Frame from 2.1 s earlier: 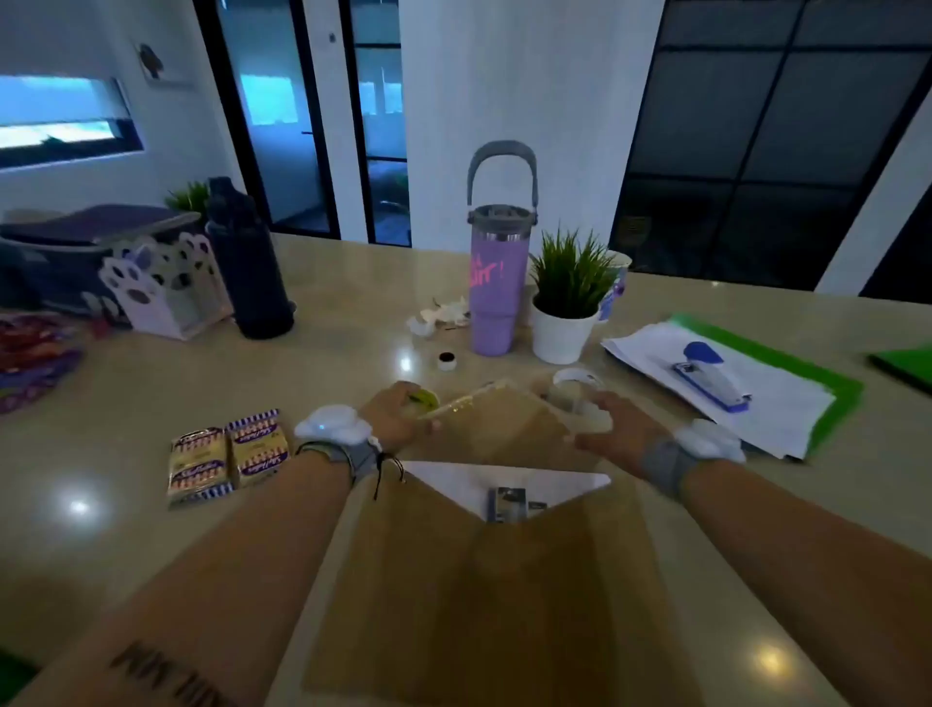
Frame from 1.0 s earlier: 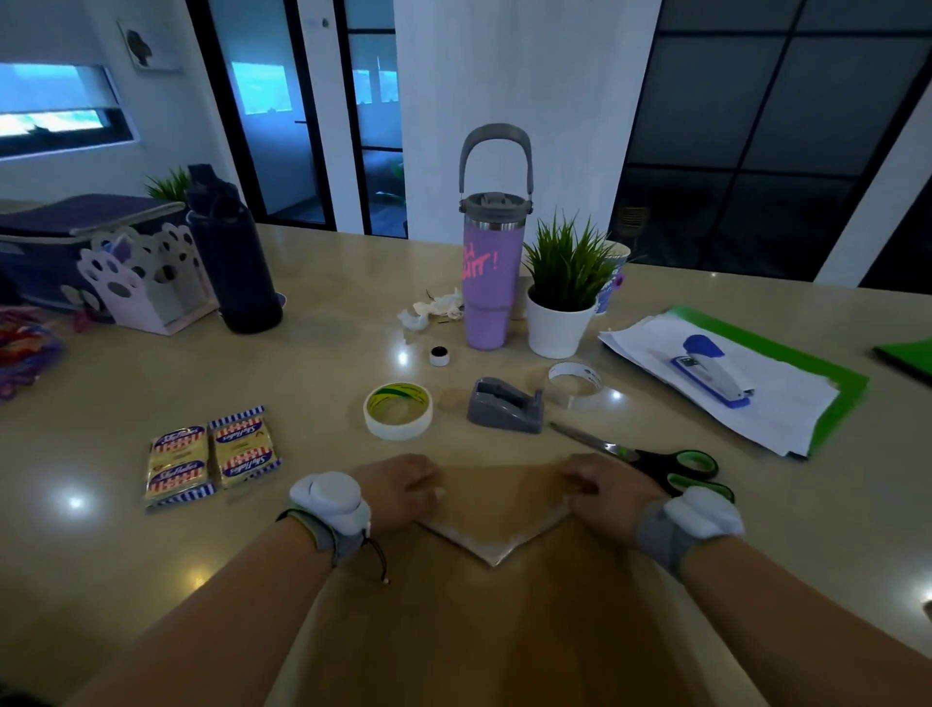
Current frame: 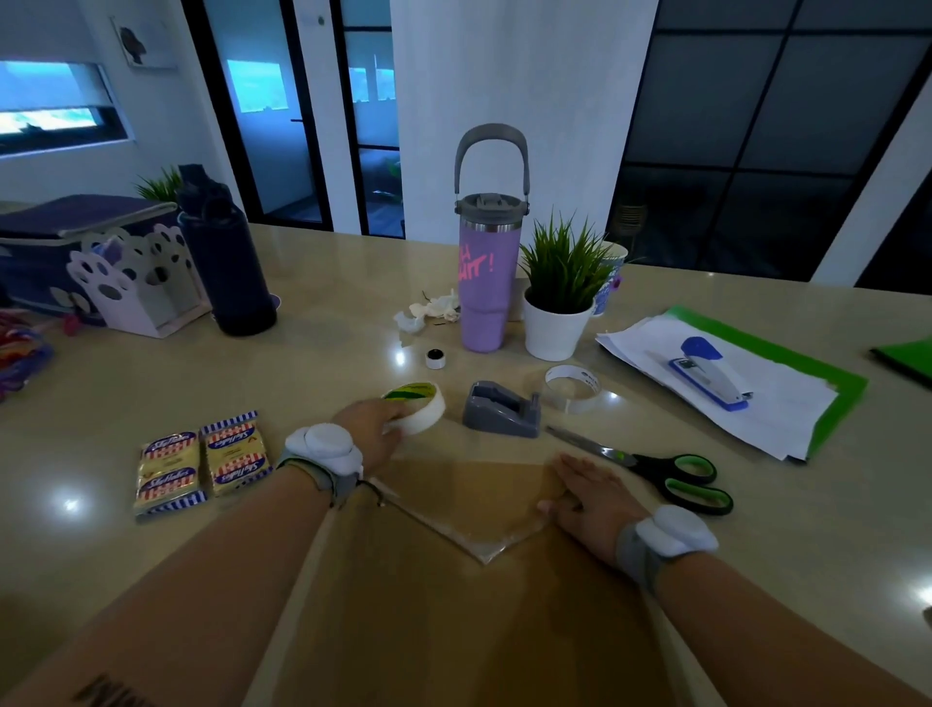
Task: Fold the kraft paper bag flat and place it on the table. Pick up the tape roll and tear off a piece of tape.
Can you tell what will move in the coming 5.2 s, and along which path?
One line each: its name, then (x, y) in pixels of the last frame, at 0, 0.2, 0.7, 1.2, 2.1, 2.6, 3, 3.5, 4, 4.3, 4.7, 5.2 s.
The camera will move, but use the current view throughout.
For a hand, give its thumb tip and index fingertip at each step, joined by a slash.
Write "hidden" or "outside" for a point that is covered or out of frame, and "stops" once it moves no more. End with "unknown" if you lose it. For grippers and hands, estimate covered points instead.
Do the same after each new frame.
white masking tape roll with yellow-green core: (412, 408) (453, 441) (460, 470) (444, 482) (434, 513) (422, 536) (426, 531) (417, 533) (418, 519) (454, 480) (464, 483) (451, 504)
left hand: (403, 427)/(409, 408) (441, 455)/(441, 456) (456, 479)/(464, 475) (441, 491)/(449, 479) (440, 490)/(430, 484) (419, 471)/(413, 491) (439, 470)/(426, 494) (414, 467)/(406, 487) (410, 432)/(411, 470) (421, 442)/(418, 438) (475, 504)/(468, 495) (462, 504)/(466, 502)
right hand: (539, 499)/(549, 454) (536, 498)/(549, 453) (481, 434)/(477, 431) (478, 445)/(467, 429) (467, 454)/(479, 481) (460, 480)/(481, 502) (462, 467)/(469, 487) (469, 487)/(460, 478) (458, 519)/(452, 486) (472, 478)/(480, 459) (472, 471)/(486, 449) (486, 451)/(487, 453)

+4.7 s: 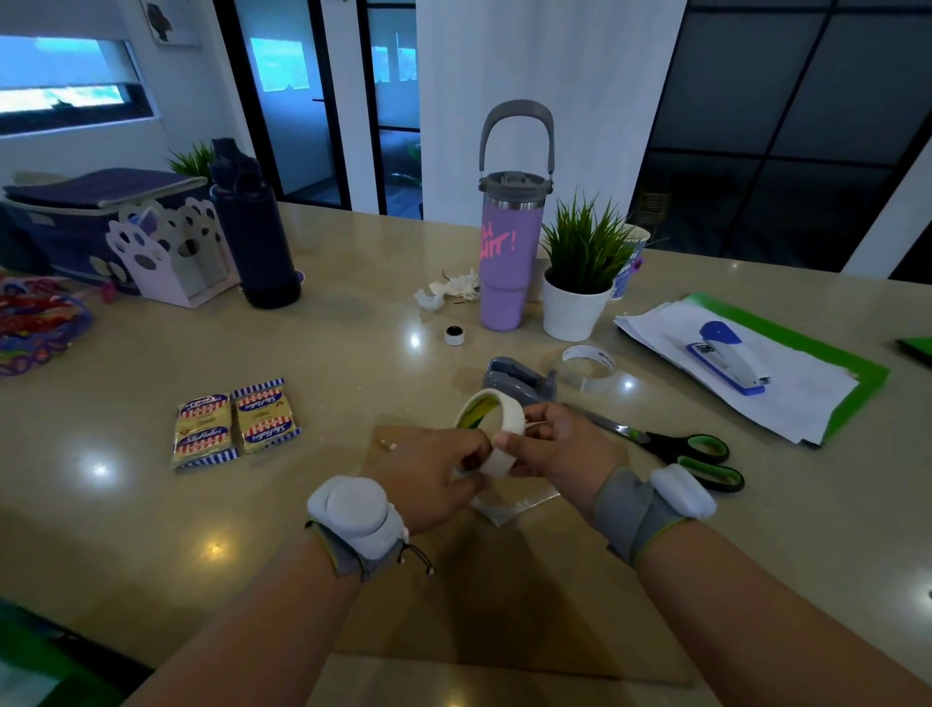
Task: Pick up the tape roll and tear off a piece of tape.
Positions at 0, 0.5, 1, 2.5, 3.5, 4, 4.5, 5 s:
white masking tape roll with yellow-green core: (488, 433) (475, 447) (472, 445) (427, 445) (452, 457) (456, 463) (408, 461) (435, 468)
left hand: (492, 467)/(486, 459) (481, 466)/(483, 464) (483, 463)/(480, 460) (454, 445)/(421, 461) (469, 465)/(443, 475) (472, 478)/(457, 480) (449, 457)/(412, 472) (454, 474)/(434, 477)
right hand: (490, 436)/(504, 418) (504, 418)/(505, 420) (503, 413)/(497, 405) (536, 408)/(547, 421) (504, 439)/(510, 441) (512, 437)/(519, 444) (529, 435)/(541, 444) (561, 430)/(570, 436)

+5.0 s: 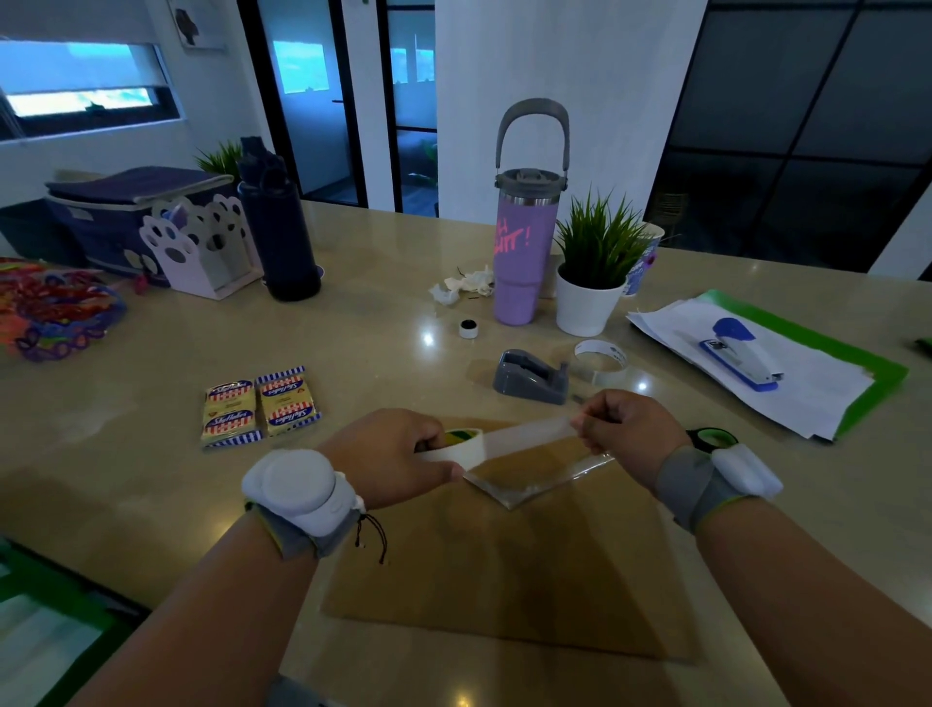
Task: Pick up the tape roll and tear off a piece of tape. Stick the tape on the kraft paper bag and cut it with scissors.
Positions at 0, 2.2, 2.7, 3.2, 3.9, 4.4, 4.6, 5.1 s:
white masking tape roll with yellow-green core: (449, 449) hidden hidden (483, 507) (476, 494) (482, 505) (483, 503) (496, 482)
right hand: (571, 418)/(579, 423) (631, 439)/(630, 437) (631, 446)/(626, 442) (626, 442)/(624, 439) (637, 444)/(641, 437) (612, 477)/(602, 447) (606, 486)/(599, 445) (607, 486)/(607, 439)

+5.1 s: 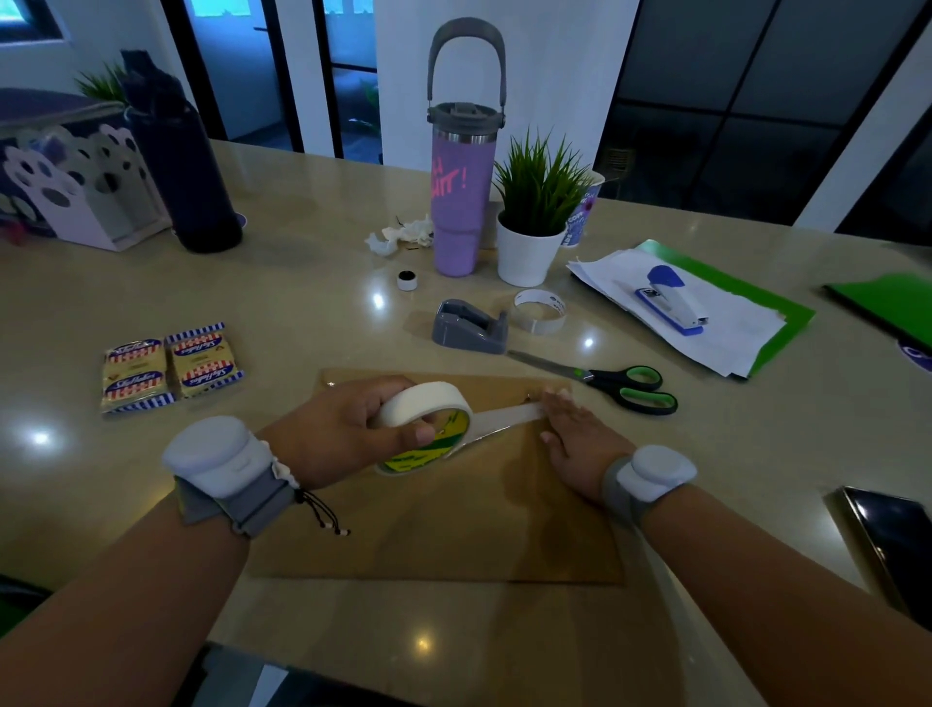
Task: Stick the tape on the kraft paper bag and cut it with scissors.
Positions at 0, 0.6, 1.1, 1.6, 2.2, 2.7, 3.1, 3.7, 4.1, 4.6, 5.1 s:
white masking tape roll with yellow-green core: (424, 429) (410, 453) (405, 459) (404, 461) (377, 472) (385, 478) (390, 473) (402, 462) (398, 465) (386, 465) (384, 464)
left hand: (433, 424)/(439, 413) (427, 451)/(431, 428) (433, 438)/(418, 431) (440, 440)/(416, 434) (387, 437)/(351, 482) (389, 448)/(365, 500) (402, 444)/(368, 497) (413, 419)/(381, 469) (412, 422)/(383, 473) (402, 429)/(374, 472) (409, 420)/(370, 464)
right hand: (543, 430)/(544, 385) (525, 438)/(530, 392) (522, 440)/(511, 401) (490, 454)/(482, 410) (474, 462)/(456, 419) (437, 489)/(424, 434) (437, 498)/(418, 450) (440, 501)/(422, 453) (515, 428)/(543, 384) (492, 430)/(512, 386) (490, 429)/(510, 385)

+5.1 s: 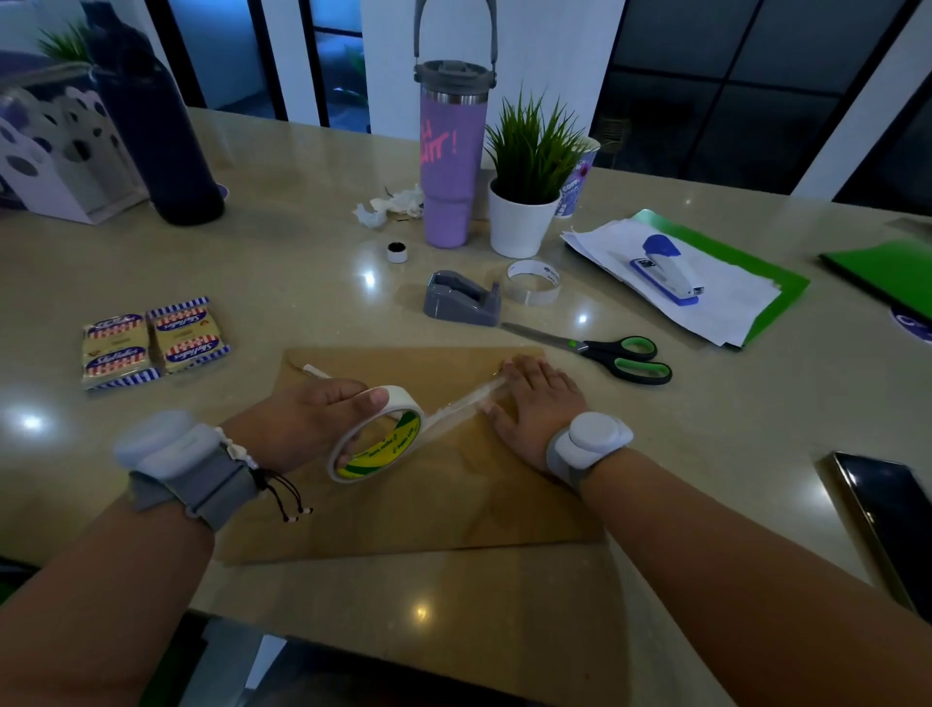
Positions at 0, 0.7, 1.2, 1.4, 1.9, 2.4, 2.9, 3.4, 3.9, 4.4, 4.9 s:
brown kraft paper envelope: (415, 443) (415, 443) (415, 443) (415, 443) (415, 443) (461, 434) (454, 422) (448, 419) stops
white masking tape roll with yellow-green core: (376, 434) (387, 414) (392, 406) (391, 406) (386, 402) (449, 385) (449, 375) (446, 373) (451, 373) (448, 340) (365, 348)
black and green scissors: (587, 347) (587, 346) (595, 350) (601, 358) (584, 368) (587, 367) (584, 437) (541, 463) (519, 454) (516, 445) (564, 393)
left hand: (400, 389)/(362, 436) (403, 345)/(389, 400) (414, 341)/(406, 390) (413, 346)/(408, 391) (408, 344)/(402, 385) (468, 319)/(468, 362) (469, 310)/(465, 356) (467, 309)/(463, 354) (471, 306)/(467, 353) (457, 272)/(462, 320) (367, 283)/(376, 329)
right hand: (484, 401)/(504, 357) (635, 374)/(645, 370) (618, 371)/(649, 371) (597, 380)/(646, 398) (595, 387)/(631, 400) (606, 387)/(631, 382) (616, 466)/(635, 446) (579, 489)/(601, 462) (551, 478)/(585, 464) (551, 470)/(573, 461) (584, 427)/(614, 422)

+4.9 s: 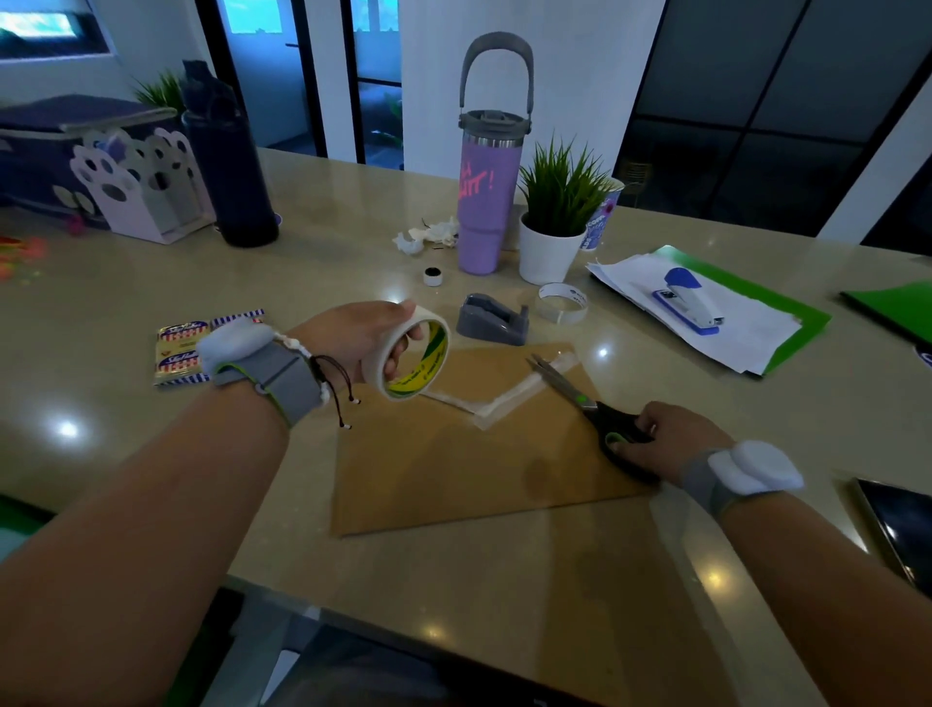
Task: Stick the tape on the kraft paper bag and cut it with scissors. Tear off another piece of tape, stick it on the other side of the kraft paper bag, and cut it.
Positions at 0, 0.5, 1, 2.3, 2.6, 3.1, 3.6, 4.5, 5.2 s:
white masking tape roll with yellow-green core: (411, 354) (386, 372) (397, 376) (446, 393) (444, 381) (475, 399) (520, 395) (508, 396) (501, 396)
left hand: (415, 296)/(422, 337) (388, 329)/(396, 358) (410, 344)/(414, 373) (438, 344)/(434, 344) (419, 326)/(416, 332) (344, 313)/(341, 325) (352, 361)/(355, 363) (356, 359)/(358, 361) (363, 357)/(359, 365)
right hand: (608, 442)/(637, 438) (506, 434)/(497, 405) (476, 450)/(462, 420) (448, 414)/(443, 408) (432, 415)/(441, 394) (462, 408)/(482, 401) (499, 376)/(522, 374) (495, 364)/(495, 356) (482, 365)/(483, 351)

